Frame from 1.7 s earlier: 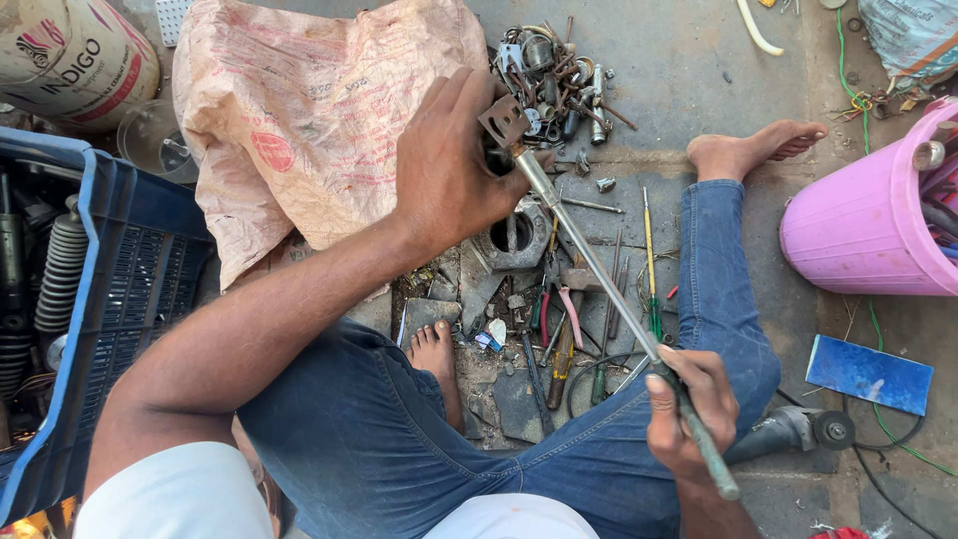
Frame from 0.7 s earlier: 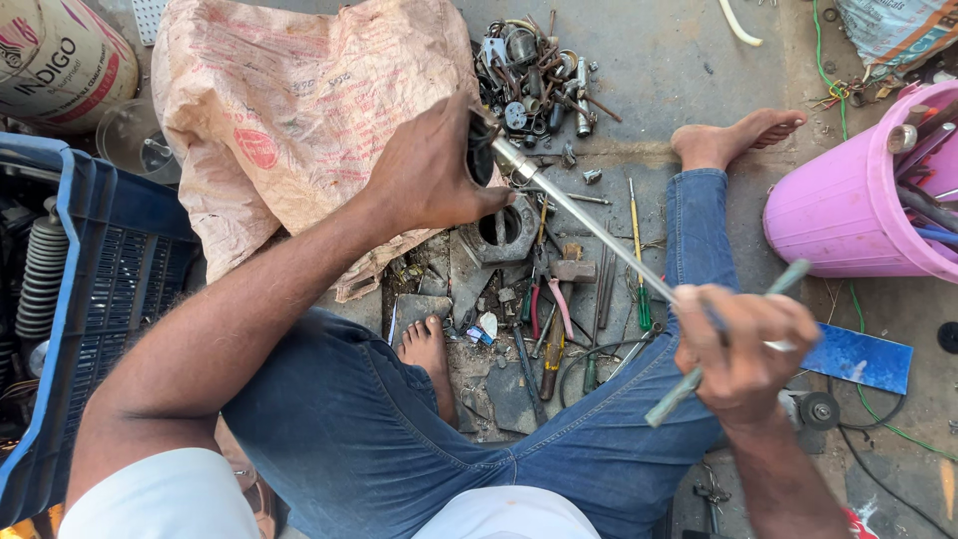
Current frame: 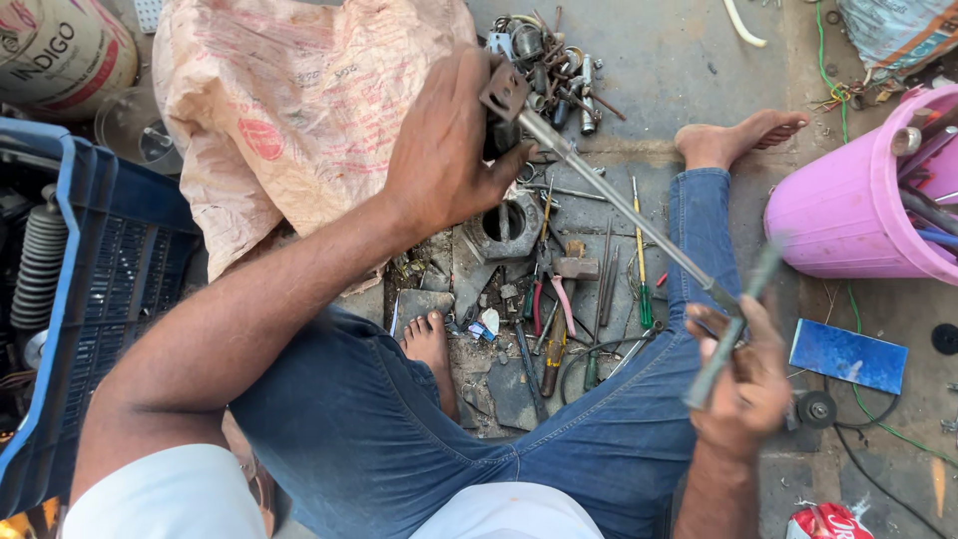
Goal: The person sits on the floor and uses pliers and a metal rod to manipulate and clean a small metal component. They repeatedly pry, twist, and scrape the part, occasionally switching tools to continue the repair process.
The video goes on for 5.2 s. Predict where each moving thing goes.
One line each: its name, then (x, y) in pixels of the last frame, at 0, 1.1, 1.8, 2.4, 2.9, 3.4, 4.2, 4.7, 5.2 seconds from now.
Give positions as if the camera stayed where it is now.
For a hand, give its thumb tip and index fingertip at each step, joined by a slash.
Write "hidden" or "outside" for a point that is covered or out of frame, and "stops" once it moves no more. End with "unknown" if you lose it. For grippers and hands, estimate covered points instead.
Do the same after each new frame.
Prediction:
T-handle socket wrench: (647, 228) (604, 264) (591, 292) (621, 273) (628, 256) (616, 279) (617, 227) (595, 243) (568, 247)
round metal vehicle horn with rusty bracket: (503, 112) (493, 136) (495, 149) (511, 144) (515, 118) (477, 183) (500, 367) stops
left hand: (525, 149)/(497, 69) (495, 186)/(501, 58) (469, 158)/(535, 105) (470, 124)/(534, 47) (488, 118)/(522, 65) (484, 102)/(529, 111) (494, 153)/(498, 136) (503, 249)/(514, 232) (503, 368)/(509, 361)
right hand: (715, 342)/(743, 298) (632, 337)/(643, 299) (672, 357)/(627, 340) (689, 363)/(651, 336) (660, 332)/(676, 305) (674, 355)/(670, 320) (603, 298)/(617, 276) (578, 295)/(580, 283) (571, 304)/(577, 291)

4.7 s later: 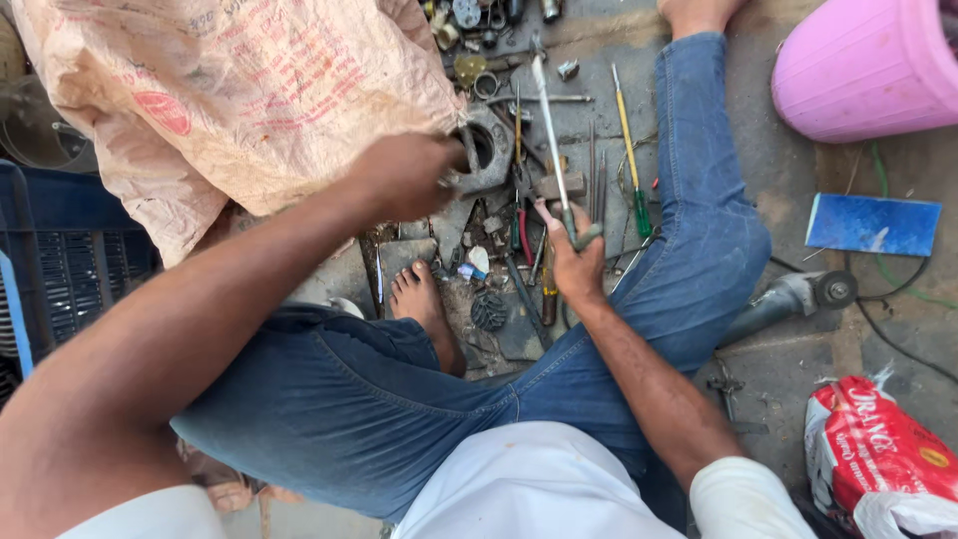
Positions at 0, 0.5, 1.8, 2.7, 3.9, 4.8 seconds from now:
T-handle socket wrench: (555, 157) (525, 169) (519, 192) (561, 175) (529, 203) (522, 202)
round metal vehicle horn with rusty bracket: (488, 310) (491, 298) (445, 146) (414, 117) (356, 32) (363, 38)
left hand: (448, 193)/(457, 169) (493, 305)/(498, 295) (490, 175)/(484, 158) (443, 143)/(435, 78) (320, 21)/(399, 18) (341, 48)/outside
right hand: (548, 219)/(549, 205) (540, 232)/(545, 215) (572, 212)/(549, 222) (617, 225)/(605, 218) (614, 255)/(611, 245) (621, 255)/(614, 248)

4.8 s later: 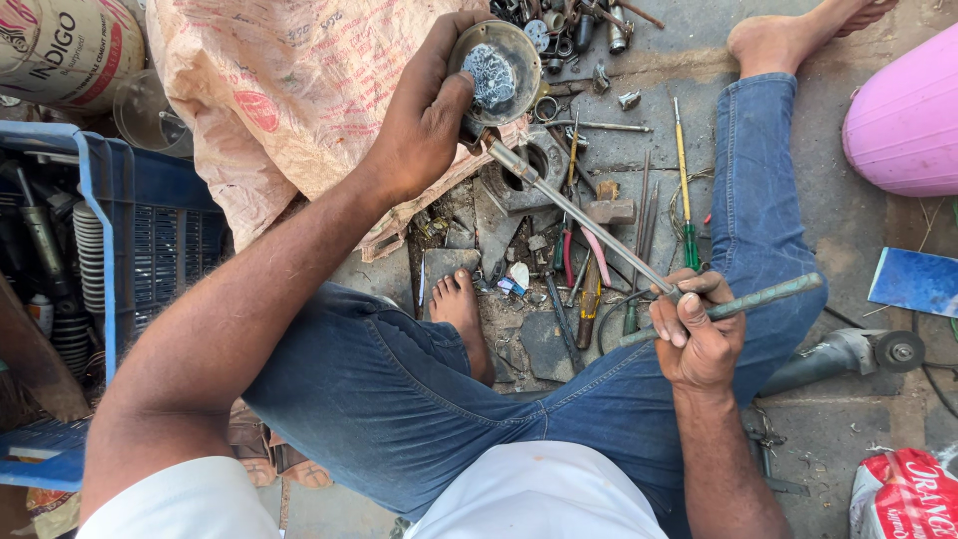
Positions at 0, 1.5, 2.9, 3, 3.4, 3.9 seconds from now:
T-handle socket wrench: (599, 234) (618, 222) (596, 217) (595, 215) (592, 202) (585, 183)
round metal vehicle horn with rusty bracket: (493, 73) (500, 97) (447, 66) (448, 64) (446, 58) (438, 61)
left hand: (463, 78)/(487, 26) (499, 94)/(509, 60) (435, 45)/(443, 43) (432, 43)/(443, 42) (418, 25)/(429, 55) (405, 29)/(420, 51)
right hand: (694, 298)/(687, 290) (705, 272)/(742, 278) (673, 264)/(716, 284) (675, 264)/(719, 285) (675, 259)/(721, 275) (686, 232)/(725, 255)

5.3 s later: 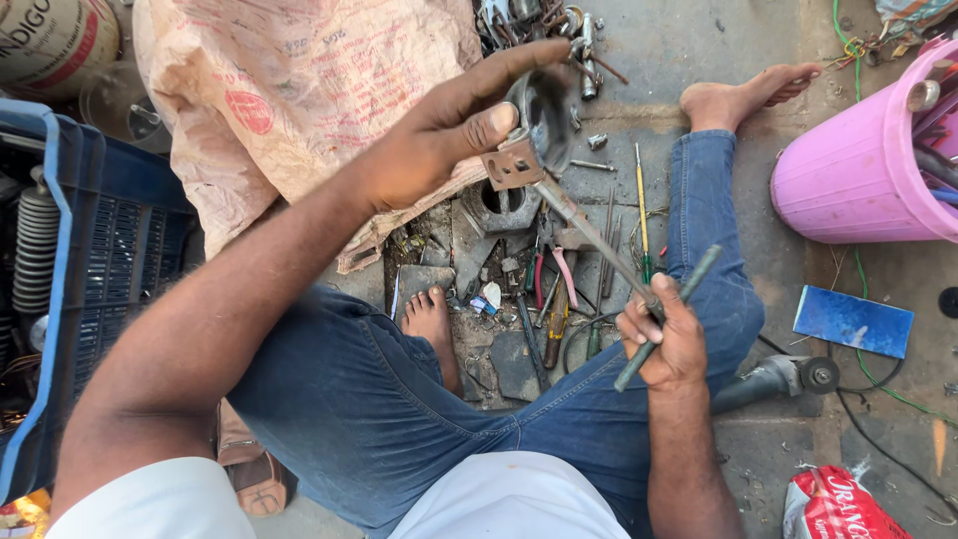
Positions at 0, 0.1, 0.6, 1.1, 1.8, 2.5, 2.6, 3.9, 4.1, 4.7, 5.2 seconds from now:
T-handle socket wrench: (602, 247) (599, 251) (598, 246) (598, 257) (593, 244) (594, 227) (600, 228) (618, 219) (627, 212) (642, 238) (591, 243)
round metal vehicle horn with rusty bracket: (536, 123) (509, 123) (499, 150) (487, 170) (462, 159) (473, 154) (477, 153) (458, 201) (466, 182) (539, 194) (530, 166)
left hand: (507, 122)/(545, 60) (505, 124)/(533, 86) (479, 145)/(513, 113) (514, 258)/(493, 134) (483, 160)/(458, 144) (483, 127)/(459, 134) (486, 125)/(462, 129) (460, 141)/(467, 176) (481, 112)/(483, 137) (521, 214)/(559, 105) (534, 184)/(543, 127)
right hand: (665, 279)/(659, 295) (657, 283)/(650, 299) (662, 280)/(649, 303) (680, 284)/(666, 298) (688, 262)/(685, 273) (681, 250)/(698, 258) (689, 248)/(708, 253) (760, 234)/(788, 259) (749, 228)/(770, 253) (715, 269)/(721, 295) (625, 280)/(619, 289)

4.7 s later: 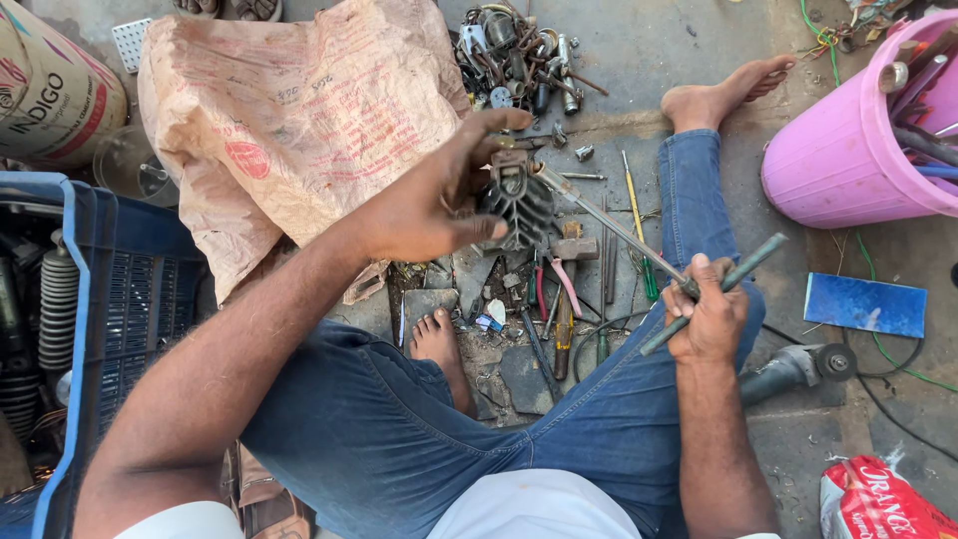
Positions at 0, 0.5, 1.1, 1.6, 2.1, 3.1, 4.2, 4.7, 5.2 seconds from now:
T-handle socket wrench: (629, 237) (579, 247) (563, 240) (589, 241) (589, 255) (587, 264) (578, 279) (580, 273) (605, 259)
round metal vehicle horn with rusty bracket: (513, 207) (502, 182) (492, 167) (458, 124) (442, 115) (472, 133) (444, 160) (455, 183) (451, 159)
left hand: (498, 228)/(522, 123) (507, 198)/(511, 144) (496, 156)/(508, 161) (455, 119)/(477, 115) (445, 117)/(449, 73) (467, 121)/(487, 84) (438, 126)/(456, 115) (477, 167)/(494, 163) (458, 111)/(488, 125)
right hand: (702, 260)/(712, 284) (617, 279)/(612, 289) (616, 275)/(596, 276) (645, 315)/(643, 302) (659, 312)/(680, 311) (661, 315)/(674, 312) (654, 312)/(659, 307) (666, 294)/(672, 300) (704, 267)/(741, 273)

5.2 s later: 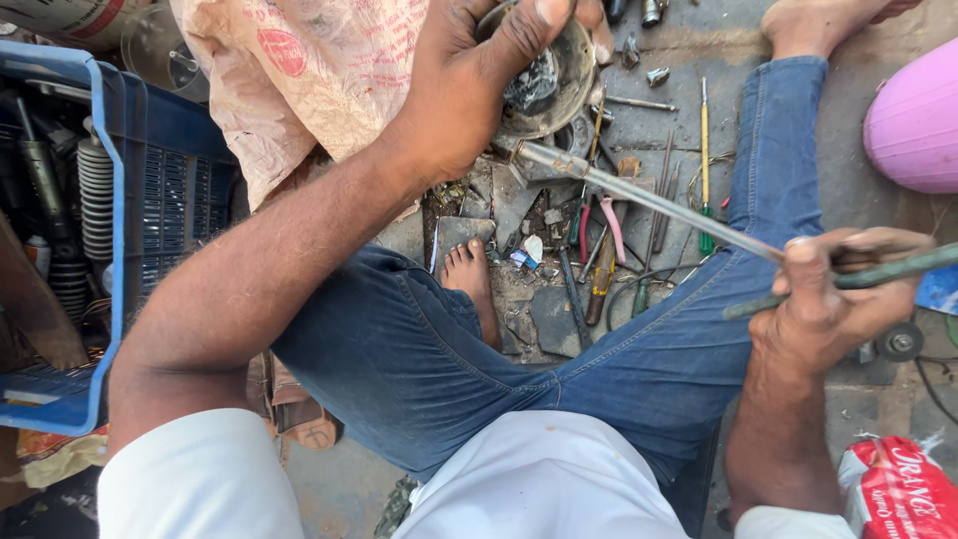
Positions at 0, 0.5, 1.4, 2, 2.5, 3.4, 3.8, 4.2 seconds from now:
T-handle socket wrench: (681, 214) (801, 145) (734, 92) (729, 96) (712, 107) (686, 113) (687, 93) (755, 156)
round metal vehicle horn with rusty bracket: (536, 72) (504, 121) (393, 212) (418, 173) (452, 177) (404, 154) (421, 125) (477, 44)
left hand: (557, 6)/(588, 31) (478, 78)/(528, 76) (349, 170)/(361, 160) (395, 100)/(378, 114) (468, 134)/(438, 134) (397, 109)/(408, 93) (381, 65)/(419, 64) outside
right hand: (804, 237)/(848, 249) outside outside outside outside/(941, 26) outside/(916, 40) outside (791, 79)/(740, 102)

